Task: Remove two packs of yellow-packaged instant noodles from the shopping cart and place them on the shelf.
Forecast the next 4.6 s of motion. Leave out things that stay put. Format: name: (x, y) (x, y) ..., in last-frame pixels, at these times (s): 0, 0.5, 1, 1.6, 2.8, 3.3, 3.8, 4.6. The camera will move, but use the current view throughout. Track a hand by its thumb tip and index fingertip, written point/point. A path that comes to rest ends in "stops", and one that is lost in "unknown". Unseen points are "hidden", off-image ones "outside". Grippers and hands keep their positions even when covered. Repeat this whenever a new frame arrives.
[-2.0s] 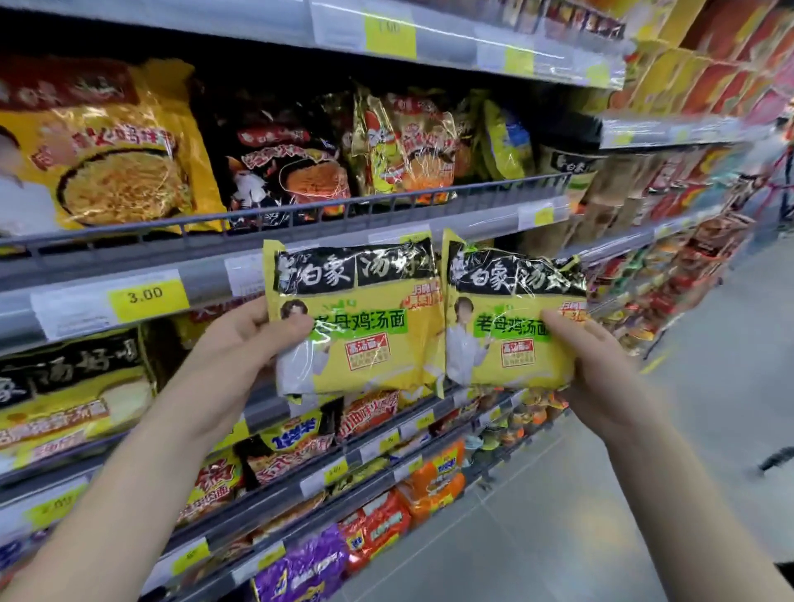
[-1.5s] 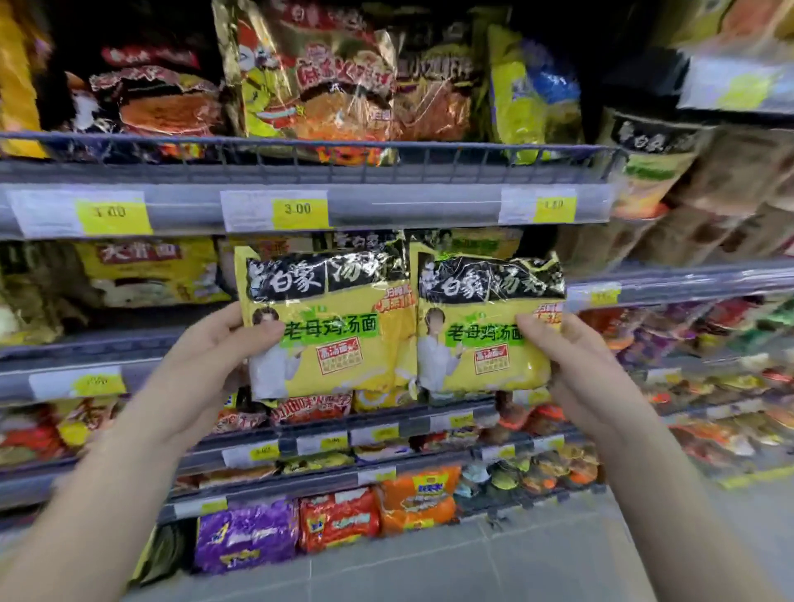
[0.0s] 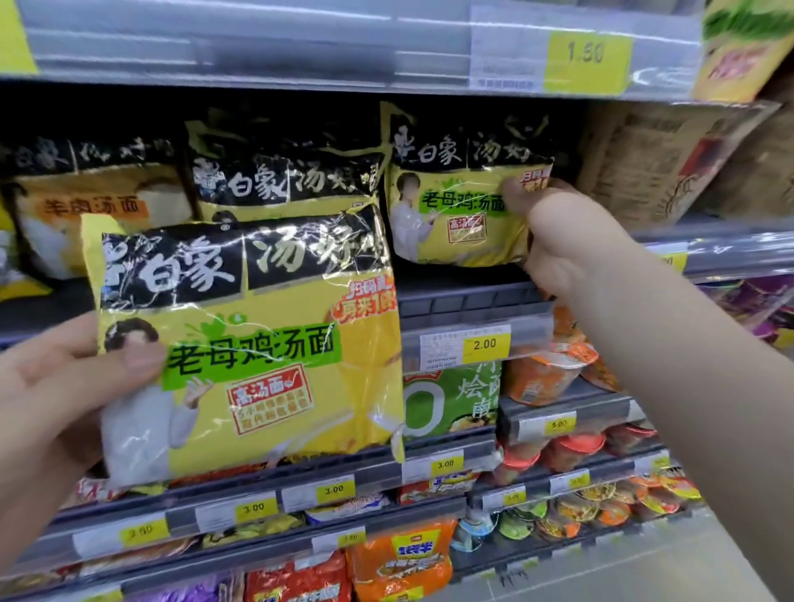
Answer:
yellow chicken noodle pack with green label: (466, 192) (455, 207) (465, 204) hidden hidden hidden hidden hidden
yellow chicken noodle pack with green label: hidden hidden (299, 296) (482, 191) (503, 203) (545, 163) (545, 163) hidden
right hand: (493, 174)/(500, 177) (475, 197)/(484, 188) (509, 238)/(519, 205) (543, 198)/(536, 196) (502, 251)/(522, 232) (509, 265)/(516, 222) unknown

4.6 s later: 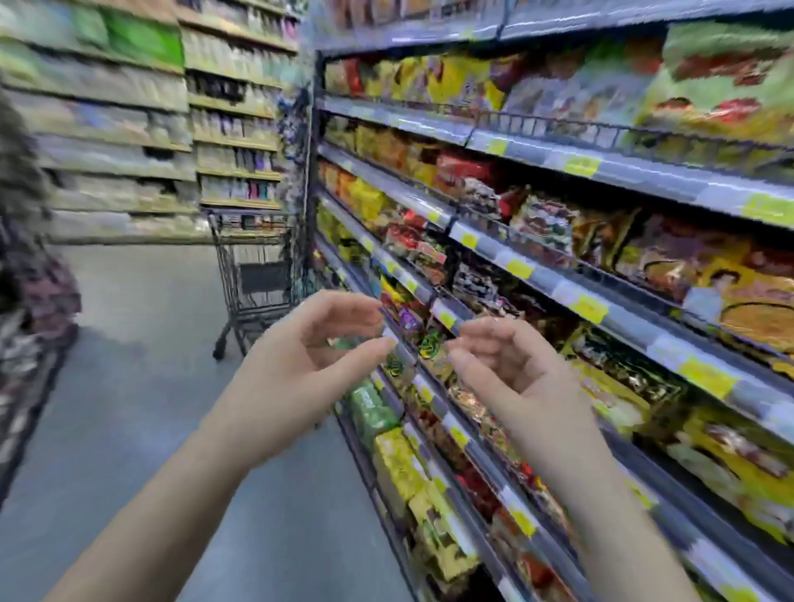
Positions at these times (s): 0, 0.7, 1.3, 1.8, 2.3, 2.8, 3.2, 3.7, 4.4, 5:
left hand: (392, 350)/(383, 317) (251, 213)/(241, 204) (251, 193)/(247, 187) (240, 182)/(239, 180) (259, 210)/(255, 210) (261, 243)/(255, 248) (261, 265)/(255, 268) (260, 272)/(256, 275) stops
right hand: (454, 360)/(462, 338) (291, 212)/(289, 208) (285, 204)/(284, 202) (267, 196)/(266, 195) (276, 216)/(275, 217) (277, 258)/(277, 259) (277, 300)/(280, 302) (279, 332)/(289, 335) (276, 337)/(287, 343) (277, 322)/(287, 331)

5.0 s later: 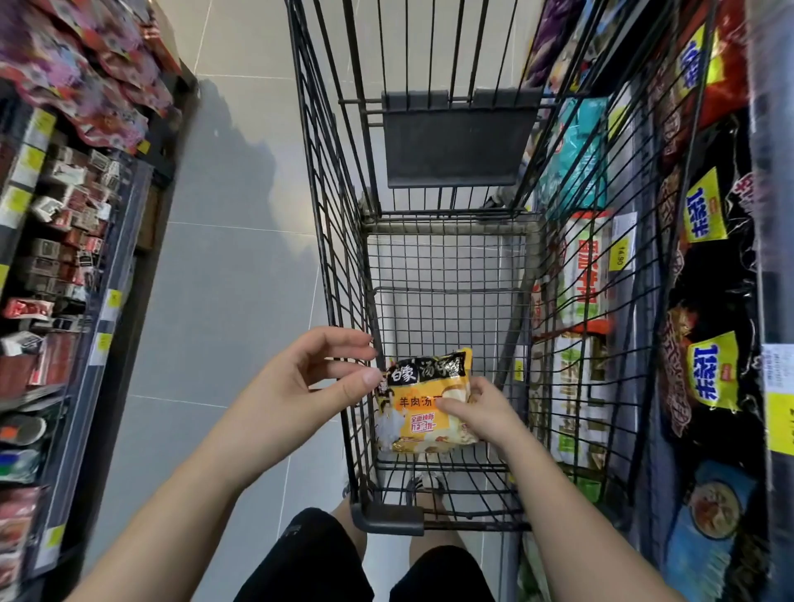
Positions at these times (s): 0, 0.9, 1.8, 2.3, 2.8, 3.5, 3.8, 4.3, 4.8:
orange-yellow mutton noodle pack: (424, 402) (595, 373) (613, 377) (604, 361) (614, 323) hidden hidden hidden hidden
orange-yellow mutton noodle pack: hidden (419, 411) (429, 412) (429, 412) (432, 392) outside hidden hidden hidden
left hand: (381, 373)/(372, 343) (434, 417)/(405, 398) (438, 421)/(405, 414) (440, 421)/(410, 422) (442, 401)/(417, 391) unknown
right hand: (428, 402)/(460, 380) (634, 392)/(632, 359) (659, 398)/(650, 367) (637, 375)/(644, 355) (662, 346)/(652, 314) unknown

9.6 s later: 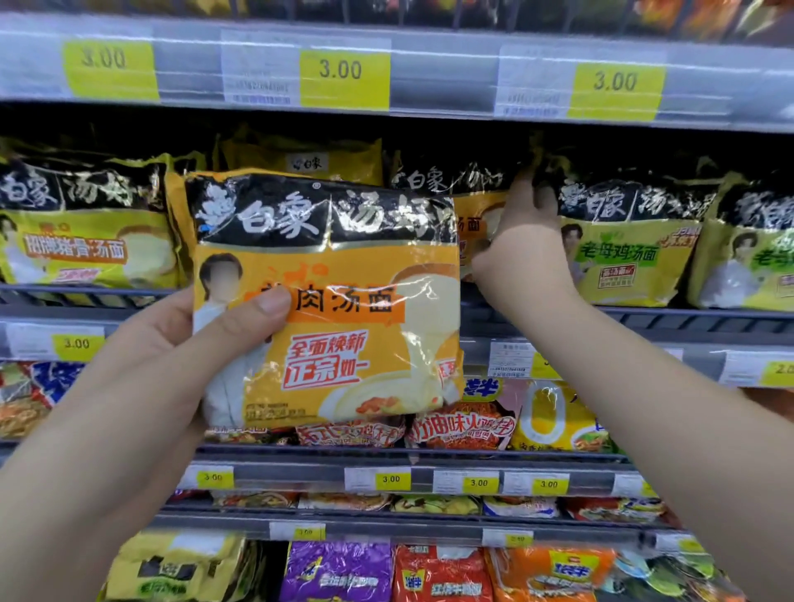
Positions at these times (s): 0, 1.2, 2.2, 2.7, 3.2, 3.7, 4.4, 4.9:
orange-yellow mutton noodle pack: (320, 302) (464, 209) (470, 233) (462, 231) stops
left hand: (273, 326)/(292, 325) (416, 223)/(401, 200) (410, 237)/(394, 234) (423, 241)/(390, 243) (592, 280)/(590, 270) (572, 263)/(573, 249) (593, 268)/(586, 265) (750, 250)/(731, 234)
right hand: (492, 249)/(520, 174) (518, 216)/(531, 193) (529, 252)/(535, 248) (564, 246)/(574, 246) (748, 252)/(754, 256) (691, 265)/(685, 264) (697, 257)/(685, 245) outside

